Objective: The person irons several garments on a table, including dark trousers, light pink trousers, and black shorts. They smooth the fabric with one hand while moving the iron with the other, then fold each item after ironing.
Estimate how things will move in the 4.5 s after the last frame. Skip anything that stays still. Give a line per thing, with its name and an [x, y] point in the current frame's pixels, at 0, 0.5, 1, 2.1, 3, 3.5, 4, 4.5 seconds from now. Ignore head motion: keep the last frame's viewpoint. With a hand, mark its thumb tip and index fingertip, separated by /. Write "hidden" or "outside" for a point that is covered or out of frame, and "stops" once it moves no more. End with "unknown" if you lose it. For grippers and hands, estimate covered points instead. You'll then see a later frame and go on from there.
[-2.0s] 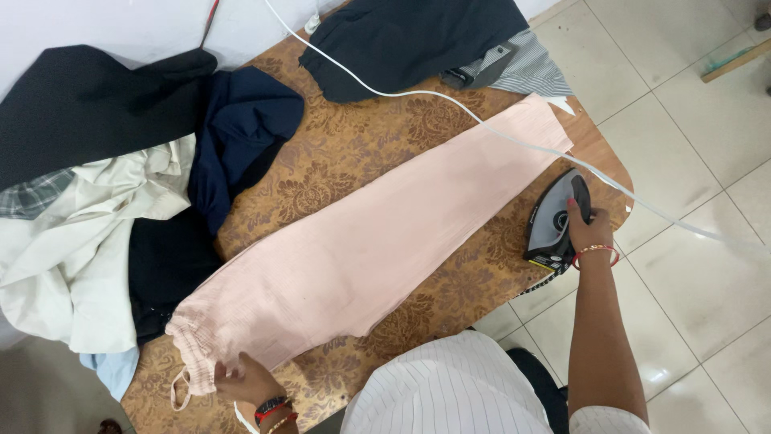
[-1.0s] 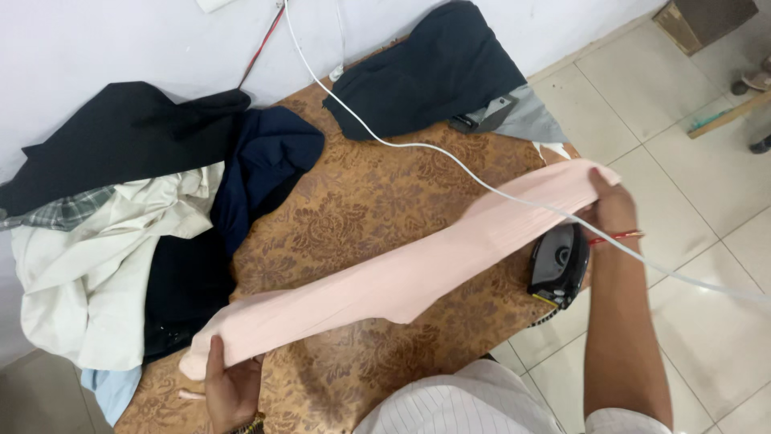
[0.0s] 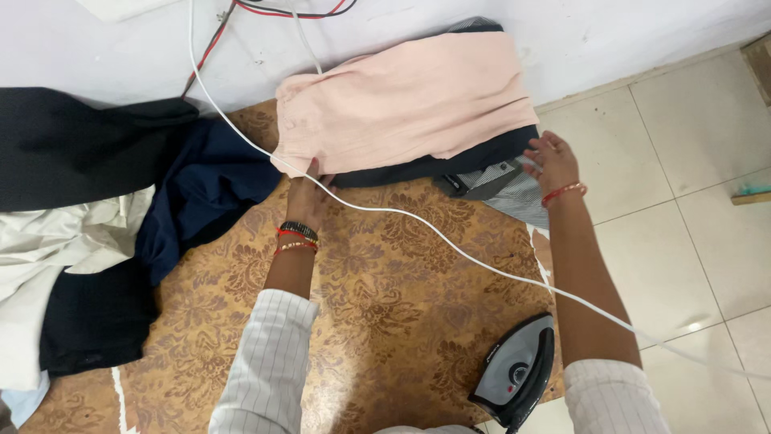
light pink trousers: [416, 102] [399, 111] stops
black trousers: [78, 145] [78, 145] [78, 145] [159, 192] [322, 406] [343, 407] [331, 385] outside
green plaid shirt: outside outside outside outside outside [54, 217] outside outside
cream white garment: [42, 259] [42, 259] [42, 259] [42, 259] outside outside outside outside
left hand: [314, 164]/[313, 161] [178, 275]/[181, 268] outside [67, 281]/[106, 254] [142, 378]/[48, 392] [173, 245]/[128, 221] [165, 353]/[129, 336] outside/[143, 414]
right hand: [542, 143]/[545, 134] [378, 270]/[384, 248] [290, 373]/[302, 334] [285, 372]/[297, 339] outside [307, 417]/[328, 374] [307, 361]/[324, 352] outside

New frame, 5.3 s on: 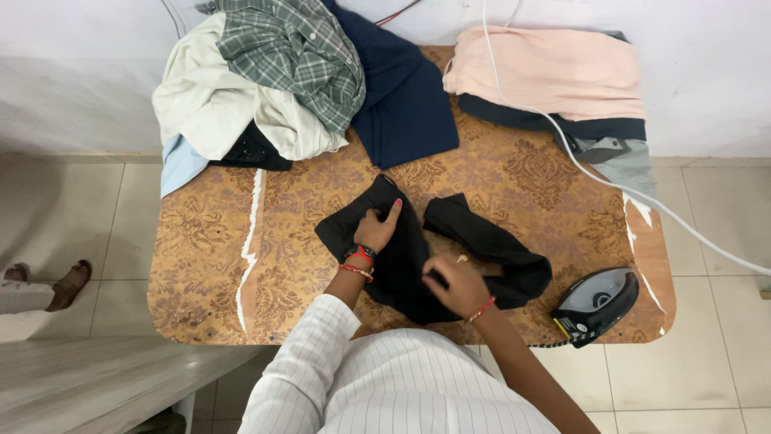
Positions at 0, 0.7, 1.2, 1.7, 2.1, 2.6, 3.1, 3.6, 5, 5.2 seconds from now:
grey and black iron: [596, 304] [596, 304] [596, 304] [596, 304] [596, 304] [596, 304] [596, 304] [596, 304] [594, 298] [580, 284]
black trousers: [407, 259] [359, 231] [363, 300] [375, 293] [380, 290] [382, 288] [379, 276] [382, 285] [373, 221] [373, 221]
left hand: [400, 206]/[377, 214] [244, 232]/[250, 218] [229, 310]/[200, 313] [313, 267]/[280, 258] [255, 252]/[266, 249] [226, 279]/[236, 271] [204, 273]/[209, 277] [186, 273]/[191, 273] [294, 260]/[269, 244] [293, 262]/[269, 245]
right hand: [427, 281]/[431, 272] [508, 287]/[527, 260] [502, 279]/[551, 259] [563, 267]/[571, 269] [489, 282]/[468, 300] [529, 240]/[513, 260] [532, 222]/[528, 252] [624, 260]/[597, 266] [610, 277]/[622, 289] [597, 271]/[607, 269]

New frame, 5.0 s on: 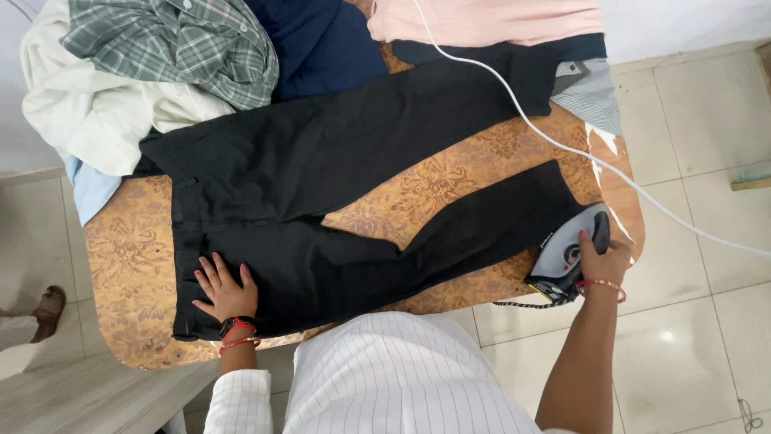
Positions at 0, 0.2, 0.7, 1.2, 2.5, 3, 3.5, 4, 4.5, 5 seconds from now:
grey and black iron: [569, 253] [550, 245] [500, 237] [569, 200] [441, 243] [407, 247] [482, 216] [570, 178] [458, 219] [490, 215]
black trousers: [325, 205] [325, 205] [325, 205] [347, 200] [348, 206] [346, 196] stops
left hand: [245, 264]/[215, 251] [246, 265]/[215, 252] [253, 264]/[221, 253] [281, 274]/[262, 259] [236, 278]/[224, 285] [271, 265]/[244, 245] [356, 246]/[345, 219] [359, 244]/[349, 218] [415, 216]/[415, 189] [419, 218]/[417, 189]
right hand: [582, 231]/[596, 241] [564, 232]/[577, 226] [510, 218]/[524, 211] [579, 172]/[600, 175] [441, 234]/[458, 240] [408, 248]/[422, 233] [478, 210]/[493, 214] [574, 160]/[592, 170] [450, 220]/[467, 214] [482, 212]/[496, 212]

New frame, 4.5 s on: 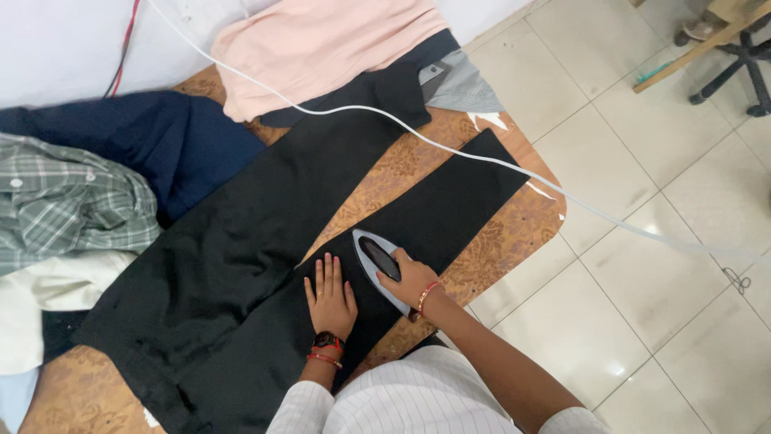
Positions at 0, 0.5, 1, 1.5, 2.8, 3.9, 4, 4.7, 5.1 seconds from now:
grey and black iron: [384, 270] [411, 253] [435, 210] [462, 177] [497, 203] [370, 270] [365, 272] outside [311, 397]
black trousers: [287, 272] [287, 272] [287, 272] [287, 272] [287, 272] [317, 255] [324, 250] [314, 262] [330, 279]
left hand: [347, 282]/[334, 257] [352, 282]/[337, 256] [354, 281]/[338, 256] [355, 282]/[340, 255] [353, 283]/[339, 257] outside outside outside outside
right hand: [379, 273]/[395, 257] [404, 253]/[420, 242] [428, 202]/[445, 200] [457, 166]/[471, 170] [500, 188]/[517, 193] [358, 277]/[380, 259] [346, 290]/[366, 264] outside [306, 400]/[313, 377]

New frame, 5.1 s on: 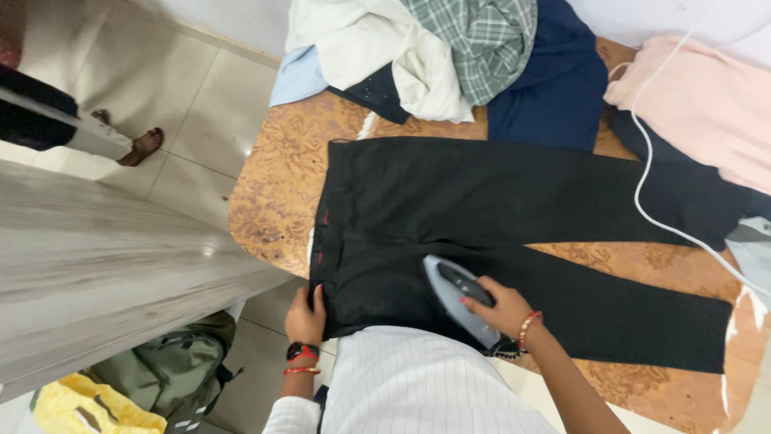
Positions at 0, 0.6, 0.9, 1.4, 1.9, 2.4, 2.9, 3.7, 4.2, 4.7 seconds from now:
grey and black iron: [464, 301] [611, 340] [547, 221] [402, 191] [460, 172] [523, 203] [670, 202] [581, 216] [687, 232] [718, 314]
black trousers: [494, 244] [489, 238] [489, 238] [489, 238] [489, 238] [469, 237] [478, 247] stops
left hand: [319, 284]/[310, 288] [365, 210]/[354, 196] [391, 194]/[390, 182] [366, 197]/[349, 175] [378, 198]/[349, 170] [419, 180]/[396, 158] [450, 187]/[431, 158] [445, 189]/[428, 160] [447, 191]/[430, 162] [397, 189]/[392, 171]
right hand: [466, 300]/[473, 292] [618, 317]/[621, 333] [544, 225]/[561, 212] [393, 190]/[410, 182] [453, 166]/[471, 174] [520, 199]/[537, 203] [679, 185]/[679, 209] [579, 212]/[591, 222] [687, 212]/[692, 233] [728, 296]/[735, 314]

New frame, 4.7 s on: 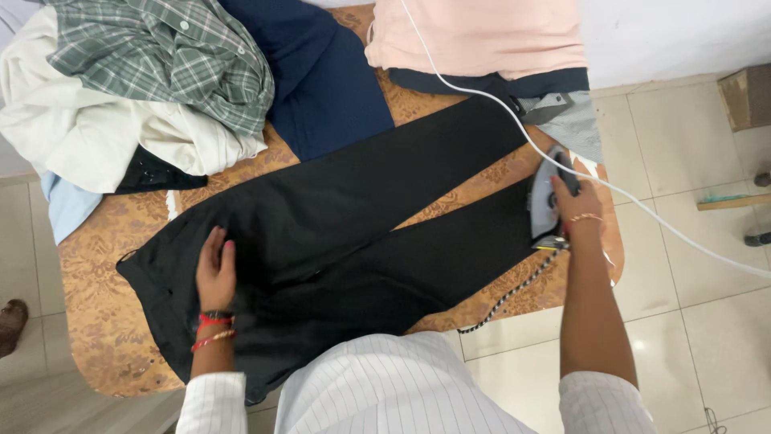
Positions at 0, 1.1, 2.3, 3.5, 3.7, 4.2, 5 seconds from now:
grey and black iron: [552, 200] [595, 254] stops
black trousers: [343, 253] [339, 256] [321, 225] [358, 248] [357, 250] [362, 248] [367, 246]
left hand: [231, 248]/[219, 233] [217, 405]/[229, 384] [177, 262]/[148, 255] [182, 309]/[170, 322] [182, 313]/[153, 313] [218, 300]/[193, 285] [221, 299]/[196, 284]
right hand: [552, 182]/[569, 190] [532, 236]/[538, 243] [481, 145]/[502, 129] [496, 218]/[527, 198] [521, 195]/[543, 184] [546, 176]/[566, 174] [565, 168]/[577, 170]

